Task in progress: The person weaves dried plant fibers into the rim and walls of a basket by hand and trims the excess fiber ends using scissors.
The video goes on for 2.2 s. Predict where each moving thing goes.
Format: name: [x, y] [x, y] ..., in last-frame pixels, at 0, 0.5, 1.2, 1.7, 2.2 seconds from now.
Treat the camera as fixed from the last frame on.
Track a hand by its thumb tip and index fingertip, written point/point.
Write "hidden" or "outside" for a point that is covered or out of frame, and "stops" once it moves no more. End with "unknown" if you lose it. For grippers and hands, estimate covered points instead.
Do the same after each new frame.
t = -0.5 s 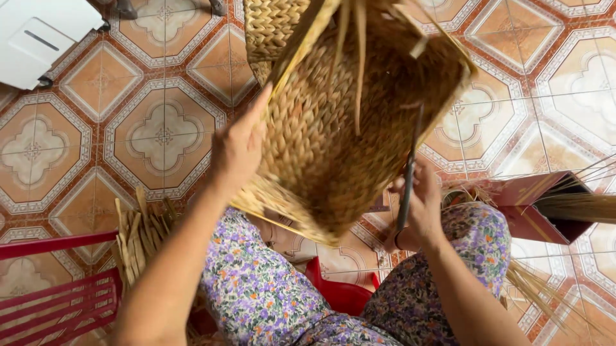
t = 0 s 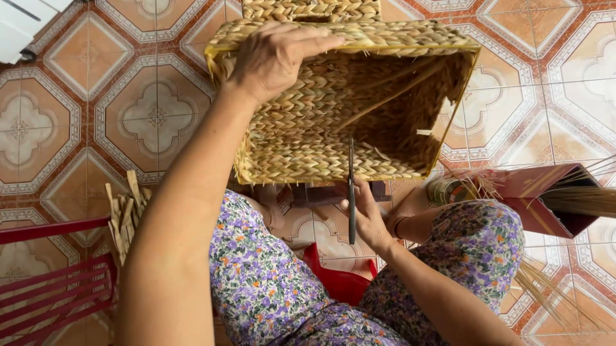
black metal scissors: [351, 190] [393, 183] [419, 182] [411, 172] [396, 166]
left hand: [302, 41]/[337, 43] [317, 65]/[319, 46] [396, 152]/[390, 146] [370, 142]/[368, 136] [382, 140]/[377, 137]
right hand: [341, 202]/[346, 176] [384, 194]/[387, 176] [418, 199]/[425, 170] [412, 189]/[422, 158] [390, 179]/[404, 160]

